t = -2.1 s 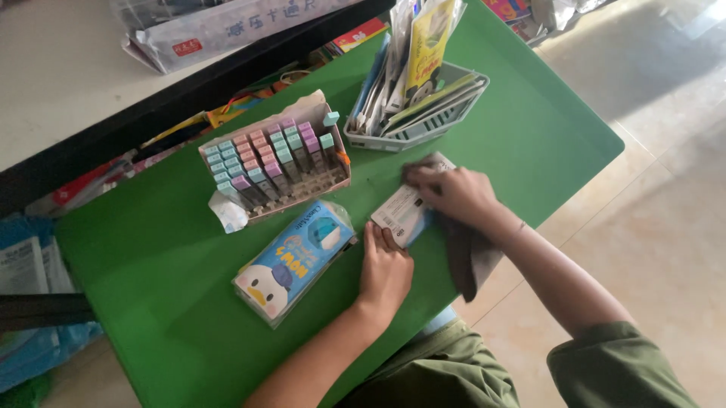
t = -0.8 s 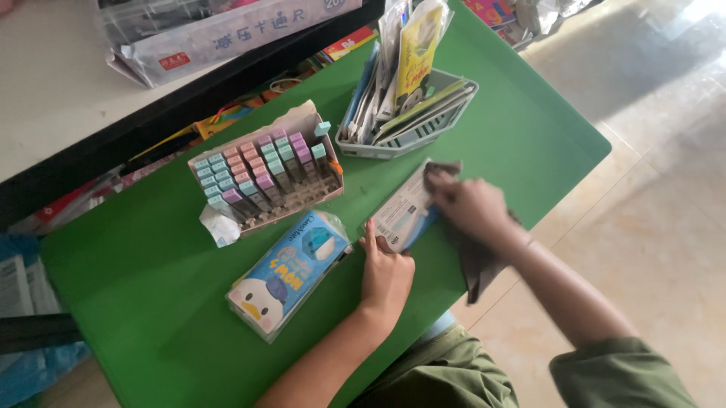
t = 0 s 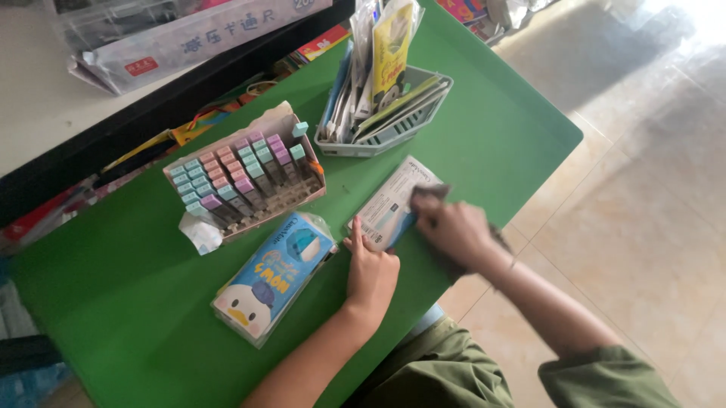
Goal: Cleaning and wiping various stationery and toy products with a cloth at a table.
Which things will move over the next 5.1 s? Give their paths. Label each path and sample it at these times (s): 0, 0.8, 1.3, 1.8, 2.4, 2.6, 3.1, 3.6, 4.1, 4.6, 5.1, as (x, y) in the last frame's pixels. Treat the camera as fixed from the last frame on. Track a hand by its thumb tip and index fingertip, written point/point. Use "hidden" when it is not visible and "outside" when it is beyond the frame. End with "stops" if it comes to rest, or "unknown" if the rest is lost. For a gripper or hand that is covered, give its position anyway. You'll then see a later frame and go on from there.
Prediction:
dark gray-brown cloth: (451, 240) (455, 237) (456, 238) (459, 243) (494, 194) (498, 189) (510, 184) (510, 184) (510, 184) (510, 184) (501, 198)
blue duck-print stationery pack: (394, 205) (399, 198) (398, 196) (397, 198) (402, 200) (401, 194) (310, 253) (298, 254) (283, 268) stops
clear ruler set pack with colorful insert: hidden hidden hidden hidden hidden hidden hidden hidden (412, 112) (430, 129) (411, 208)
left hand: (389, 250)/(366, 249) (384, 261)/(371, 241) (389, 262)/(376, 239) (385, 261)/(372, 244) (400, 246)/(376, 200) (388, 234)/(385, 207) (259, 266)/(264, 267) (283, 249)/(249, 235) (396, 163)/(385, 131) (392, 174)/(393, 161) (395, 250)/(390, 241)
right hand: (425, 217)/(423, 210) (404, 243)/(394, 218) (389, 252)/(375, 239) (393, 250)/(375, 234) (452, 162)/(434, 141) (442, 169)/(426, 153) (336, 222)/(327, 200) (356, 183)/(356, 158) (424, 131)/(416, 115) (447, 145)/(452, 134) (463, 162)/(460, 139)

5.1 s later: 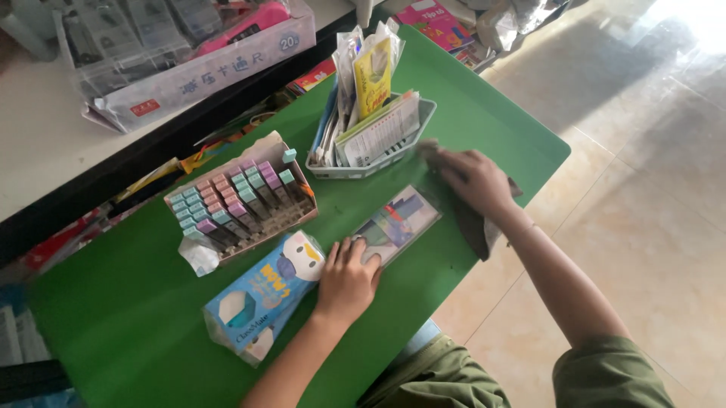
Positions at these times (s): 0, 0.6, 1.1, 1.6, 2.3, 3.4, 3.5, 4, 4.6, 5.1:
dark gray-brown cloth: (474, 213) (435, 210) (413, 241) (451, 228) (448, 233) (410, 260) (421, 263) (416, 248) (409, 263) (424, 244)
clear ruler set pack with colorful insert: (394, 227) (383, 230) (393, 220) (389, 224) (389, 224) (393, 215) (396, 215) (384, 223) (387, 216) (378, 224)
left hand: (379, 269)/(375, 260) (386, 267)/(378, 250) (381, 269)/(378, 249) (387, 269)/(380, 251) (387, 269)/(381, 251) (381, 271)/(379, 257) (379, 274)/(380, 261) (382, 282)/(377, 275) (394, 288)/(375, 275) (406, 288)/(376, 277)
right hand: (442, 180)/(437, 158) (403, 219)/(400, 204) (401, 248)/(385, 229) (421, 227)/(404, 202) (421, 229)/(405, 202) (394, 252)/(377, 226) (392, 246)/(373, 221) (388, 226)/(379, 209) (381, 247)/(365, 236) (407, 218)/(400, 209)

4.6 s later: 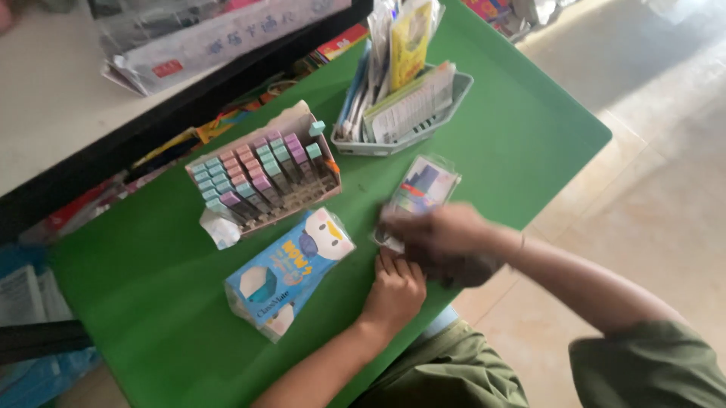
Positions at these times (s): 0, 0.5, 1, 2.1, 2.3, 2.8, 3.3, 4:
dark gray-brown cloth: (445, 254) (459, 234) (449, 271) (465, 242) (454, 252) (488, 232) (452, 233) (461, 241)
clear ruler set pack with colorful insert: (416, 203) (407, 210) (413, 207) (412, 210) (414, 211) (424, 191) (401, 212) (406, 213)
left hand: (419, 277)/(401, 262) (432, 278)/(401, 265) (438, 283)/(400, 260) (439, 291)/(399, 265) (423, 275)/(399, 265) (404, 242)/(399, 232) (403, 259)/(383, 230) (385, 269)/(378, 244)
right hand: (410, 235)/(394, 222) (438, 206)/(430, 196) (430, 251)/(422, 234) (440, 208)/(441, 200) (424, 226)/(421, 213) (512, 186)/(502, 186) (411, 220)/(400, 197) (435, 222)/(427, 212)

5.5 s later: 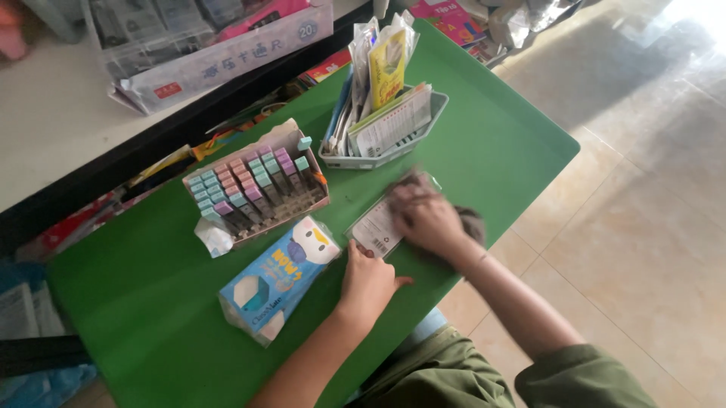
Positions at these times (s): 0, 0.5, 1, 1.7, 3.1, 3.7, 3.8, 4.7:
dark gray-brown cloth: (442, 221) (430, 230) (424, 249) (435, 238) (460, 218) (459, 211) stops
clear ruler set pack with colorful insert: (388, 219) (402, 211) (397, 208) (393, 216) (393, 212) (339, 220) (314, 232) (285, 270)
left hand: (411, 280)/(373, 272) (412, 277)/(374, 275) (375, 269)/(367, 269) (382, 270)/(371, 270) (398, 254)/(370, 231) (300, 235)/(298, 237) (263, 246)/(264, 249) (322, 294)/(290, 222)
right hand: (396, 216)/(393, 200) (400, 226)/(396, 218) (391, 243)/(392, 241) (404, 232)/(391, 217) (434, 187)/(433, 172) (386, 203)/(386, 174) (358, 212)/(356, 190) (347, 232)/(340, 220)

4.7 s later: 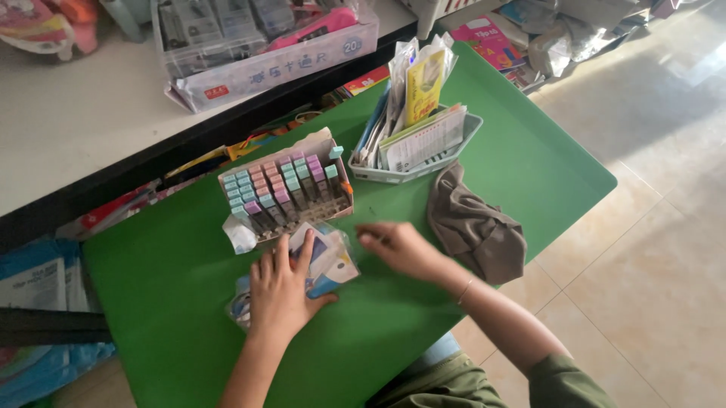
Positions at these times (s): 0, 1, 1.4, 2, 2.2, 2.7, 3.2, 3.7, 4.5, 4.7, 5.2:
dark gray-brown cloth: (476, 227) (476, 227) (498, 235) (470, 232) (464, 226) (483, 221) (484, 223) (482, 222) (474, 220) (463, 226) (470, 234)
clear ruler set pack with colorful insert: (299, 272) (282, 284) stops
clear ruler set pack with colorful insert: (424, 141) (432, 154) (406, 205) (400, 229) (398, 226) (400, 227) (402, 226) stops
left hand: (334, 299)/(309, 226) (398, 167)/(401, 156) (378, 247)/(383, 234) (385, 258)/(376, 245) (385, 259)/(375, 255) (391, 260)/(377, 252) stops
right hand: (363, 240)/(358, 228) (426, 159)/(438, 138) (445, 230)/(452, 193) (407, 232)/(406, 204) (408, 236)/(397, 217) (428, 213)/(422, 196) (428, 214)/(417, 183) (425, 213)/(419, 194) (434, 216)/(440, 181) (420, 211)/(435, 194) (405, 228)/(404, 212)

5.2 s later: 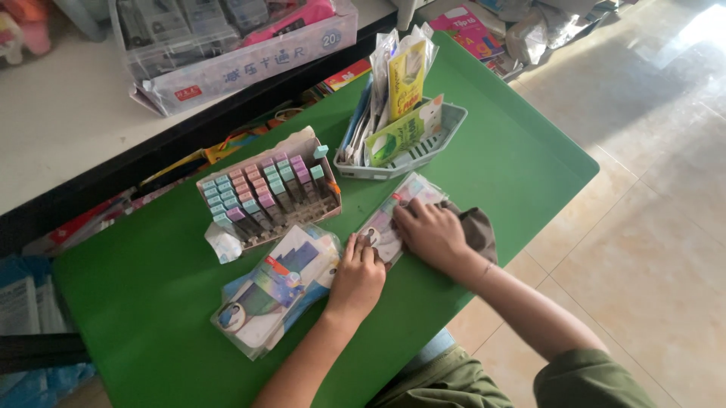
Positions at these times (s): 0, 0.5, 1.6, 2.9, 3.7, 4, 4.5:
dark gray-brown cloth: (467, 230) (467, 219) (442, 239) (450, 233) (443, 236) (483, 209) (460, 215)
left hand: (387, 264)/(372, 257) (389, 265)/(372, 257) (383, 272)/(372, 268) (378, 278)/(372, 267) (383, 277)/(375, 275) (393, 268)/(377, 260) (388, 255)/(361, 221)
right hand: (400, 225)/(398, 209) (400, 208)/(407, 195) (389, 226)/(390, 213) (394, 261)/(384, 253) (392, 241)/(377, 224) (419, 192)/(417, 184) (454, 189)/(459, 178)

